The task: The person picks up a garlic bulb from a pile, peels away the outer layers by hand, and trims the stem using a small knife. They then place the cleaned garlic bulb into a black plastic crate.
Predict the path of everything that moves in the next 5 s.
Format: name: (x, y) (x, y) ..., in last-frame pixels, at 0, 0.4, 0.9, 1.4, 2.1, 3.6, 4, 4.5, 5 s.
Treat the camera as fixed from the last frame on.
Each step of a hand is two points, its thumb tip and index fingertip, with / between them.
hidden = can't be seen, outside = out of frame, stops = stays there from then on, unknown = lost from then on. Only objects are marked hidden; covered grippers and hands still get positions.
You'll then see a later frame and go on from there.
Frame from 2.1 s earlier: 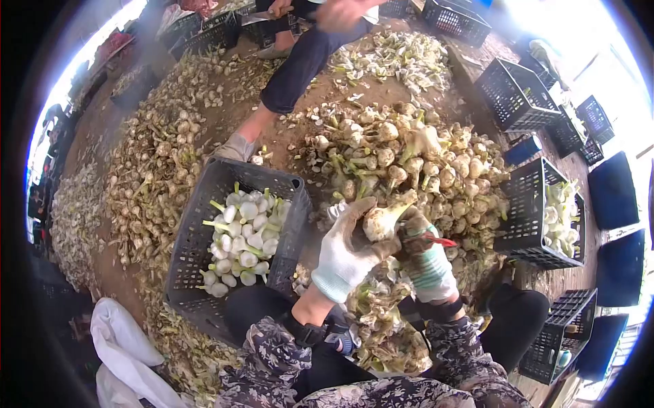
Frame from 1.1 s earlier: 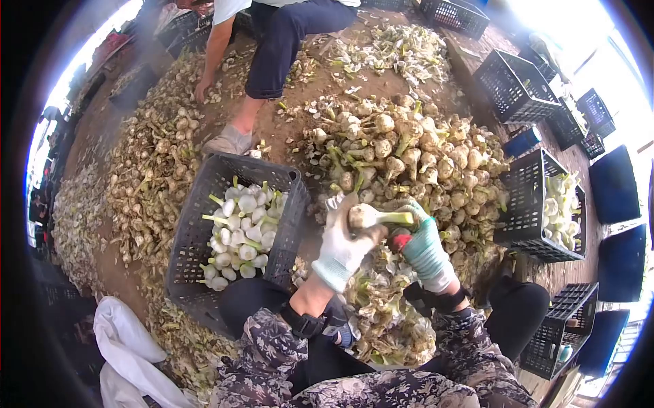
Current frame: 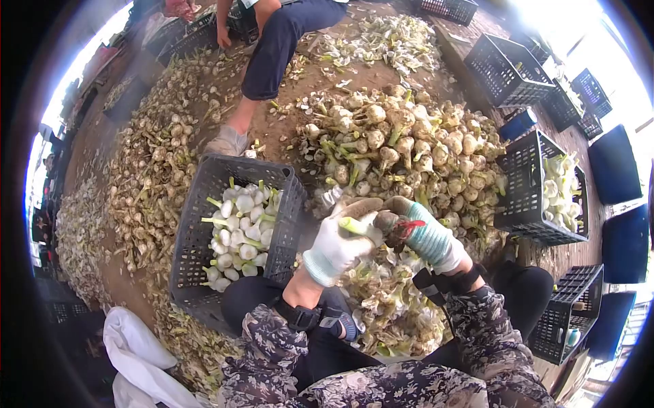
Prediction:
small red-handled knife: (409, 225) (394, 228) (401, 229) (396, 229) (396, 238) (390, 180) (381, 259) (453, 236) (410, 227)
garlic bulb with thick green stem: (366, 226) (366, 219) (349, 228) (351, 232) (356, 224) hidden hidden hidden hidden
garlic bulb with slim stem: hidden hidden hidden hidden hidden (390, 164) (364, 207) (350, 201) (364, 208)
left hand: (370, 240)/(375, 204) (368, 234)/(364, 195) (339, 198)/(353, 191) (341, 200)/(353, 187) (342, 197)/(351, 192) (335, 202)/(319, 182) (360, 208)/(364, 198) (361, 216)/(346, 185) (372, 236)/(355, 188)
right hand: (388, 216)/(381, 213) (387, 220)/(389, 216) (367, 212)/(364, 215) (372, 218)/(369, 226) (373, 225)/(374, 219) (389, 181)/(387, 172) (386, 245)/(378, 229) (417, 212)/(414, 197) (388, 203)/(381, 198)

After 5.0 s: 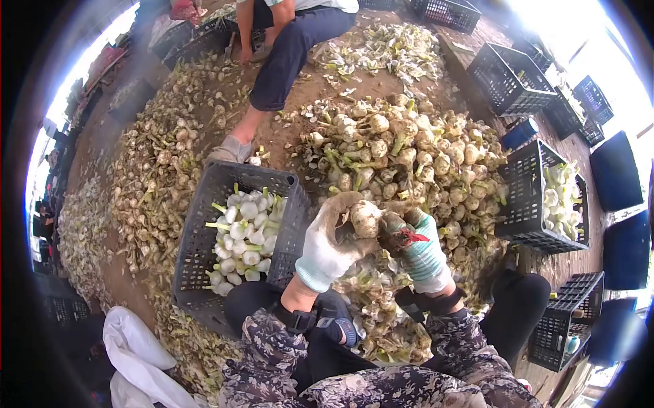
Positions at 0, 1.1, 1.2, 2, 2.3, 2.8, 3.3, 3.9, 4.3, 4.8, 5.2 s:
small red-handled knife: (411, 237) (403, 249) (450, 226) (412, 234) (416, 229) (425, 217) (424, 224) (402, 242) (392, 244) (381, 257) (388, 233)
garlic bulb with slim stem: (366, 218) (364, 227) (372, 234) (367, 233) (367, 235) (373, 236) (338, 239) (357, 233) (341, 234) (330, 237) (238, 212)
left hand: (373, 245)/(358, 199) (370, 239)/(369, 211) (362, 234)/(378, 209) (381, 249)/(368, 205) (376, 253)/(368, 211) (376, 252)/(377, 215) (325, 209)/(345, 200) (346, 217)/(357, 203) (331, 211)/(343, 204) (326, 214)/(337, 202) (280, 201)/(247, 185)
right hand: (389, 214)/(383, 208) (397, 239)/(396, 228) (429, 234)/(413, 228) (392, 222)/(388, 222) (394, 226)/(391, 218) (406, 218)/(401, 214) (405, 226)/(388, 226) (376, 228)/(368, 218) (379, 244)/(381, 229) (379, 252)/(376, 244) (385, 233)/(402, 222)

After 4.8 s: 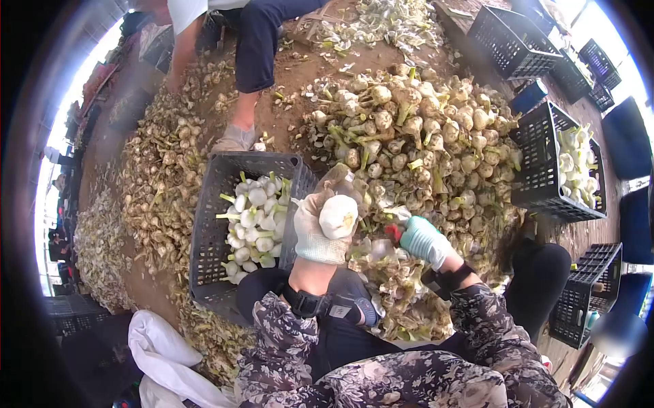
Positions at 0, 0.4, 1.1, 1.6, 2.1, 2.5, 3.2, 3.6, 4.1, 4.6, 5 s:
small red-handled knife: (393, 233) (399, 207) (380, 249) (435, 211) (419, 202) (418, 189) (435, 206) (404, 240) (448, 196) (431, 214) (411, 218)
garlic bulb with slim stem: (338, 215) (238, 203) (234, 182) stops
large garlic bulb with long stem: hidden hidden (377, 200) (372, 195) (367, 200) (369, 202) (366, 193) (366, 202) (374, 205) stops
left hand: (327, 192)/(338, 178) (277, 183)/(242, 172) (361, 192)/(358, 179) (377, 211)/(370, 175) (385, 227)/(366, 172) (389, 216)/(366, 175) (371, 205)/(362, 174) (379, 221)/(360, 169) (384, 224)/(373, 183) (377, 222)/(373, 182) (381, 225)/(375, 188)
right hand: (390, 227)/(387, 219) (396, 207)/(413, 194) (384, 218)/(389, 167) (410, 192)/(395, 188) (390, 190)/(384, 184) (404, 192)/(400, 189) (418, 195)/(405, 199) (405, 234)/(405, 222) (416, 194)/(407, 194) (408, 200)/(399, 195) (400, 207)/(399, 206)

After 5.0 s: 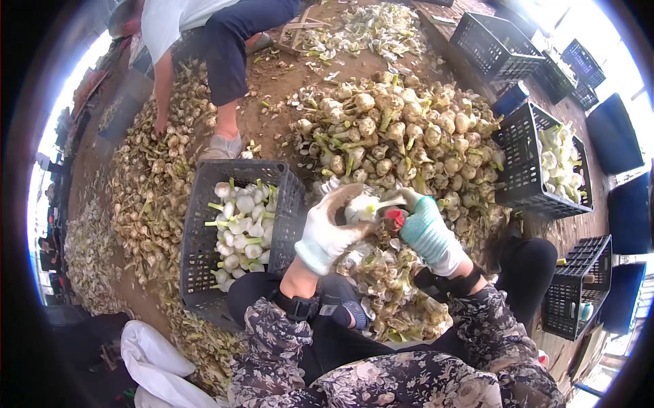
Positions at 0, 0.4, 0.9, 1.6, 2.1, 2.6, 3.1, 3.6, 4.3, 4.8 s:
small red-handled knife: (394, 217) (412, 204) (392, 234) (393, 226) (397, 209) (404, 213) (401, 226) (388, 247) (366, 232) (305, 320)
large garlic bulb with long stem: (362, 209) (359, 210) (342, 221) (347, 229) (344, 232) (350, 233) (336, 225) (327, 217) (335, 211) (321, 213)
left hand: (366, 225)/(360, 189) (350, 224)/(359, 188) (335, 198)/(344, 183) (338, 191)/(341, 175) (318, 191)/(331, 174) (337, 196)/(343, 181) (312, 190)/(335, 187) (296, 192)/(324, 194) (288, 188)/(315, 189) (279, 193)/(311, 190)
right hand: (384, 207)/(383, 206) (392, 205)/(380, 201) (370, 222)/(367, 216) (367, 216)/(362, 211) (376, 212)/(372, 214) (381, 216)/(375, 226) (374, 225)/(373, 232) (356, 245)/(355, 252) (339, 236)/(337, 235) (310, 303)/(293, 293)

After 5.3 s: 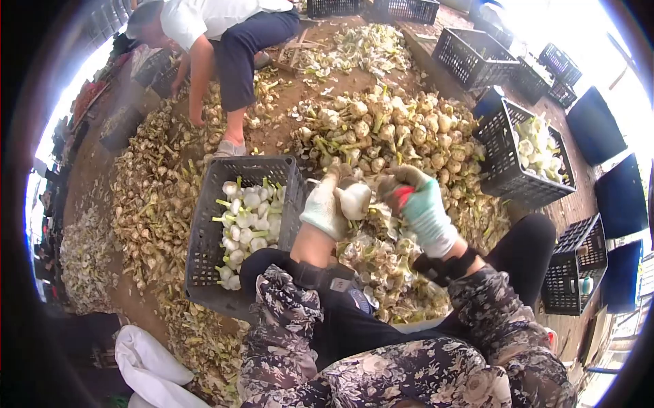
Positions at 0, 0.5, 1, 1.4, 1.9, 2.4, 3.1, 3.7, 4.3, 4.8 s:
small red-handled knife: (403, 193) (442, 171) (444, 270) (448, 210) (476, 186) (493, 169) (499, 164) (485, 173) (476, 180) (515, 164)
large garlic bulb with long stem: (355, 201) (376, 190) hidden hidden hidden hidden hidden hidden hidden hidden
small garlic bulb with green stem: hidden hidden (462, 246) (448, 190) (442, 181) (463, 170) (466, 161) (471, 168) (460, 171) (482, 167)
left hand: (325, 167)/(347, 171) (356, 153)/(368, 160) (374, 138)/(351, 127) (426, 171)/(424, 169) (446, 189)/(431, 172) (462, 187)/(453, 153) (466, 182)/(449, 154) (473, 190)/(464, 157) (455, 158)/(455, 163) (467, 163)/(464, 160)
right hand: (386, 189)/(385, 180) (438, 180)/(431, 174) (447, 266)/(456, 261) (440, 196)/(449, 184) (459, 172)/(446, 172) (479, 158)/(461, 163) (494, 167)/(474, 170) (485, 172)/(472, 172) (466, 186)/(462, 180) (505, 166)/(497, 163)

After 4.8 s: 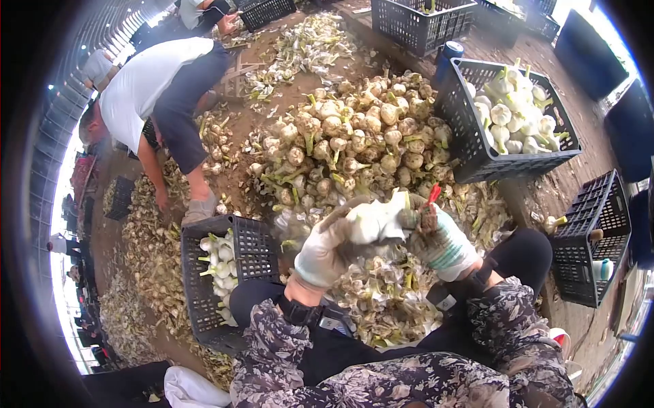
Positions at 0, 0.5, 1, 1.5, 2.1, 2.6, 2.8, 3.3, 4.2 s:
small red-handled knife: (433, 196) (413, 218) (415, 233) (427, 222) (426, 212) (422, 225) (403, 240) (410, 245) (358, 274)
small garlic bulb with green stem: (368, 222) (366, 227) (378, 240) (376, 234) (384, 231) (372, 236) (376, 238) (376, 232) hidden
left hand: (348, 219)/(362, 200) (367, 239)/(371, 208) (384, 252)/(379, 217) (382, 243)/(369, 209) (380, 239)/(376, 210) (361, 213)/(372, 202) (371, 214)/(371, 206) (358, 207)/(373, 204) (247, 230)/(224, 220)
right hand: (412, 208)/(399, 205) (413, 206)/(408, 204) (392, 224)/(391, 229) (402, 223)/(396, 225) (404, 226)/(404, 218) (390, 227)/(387, 227) (388, 233)/(392, 233) (387, 228)/(384, 228) (365, 273)/(363, 255)

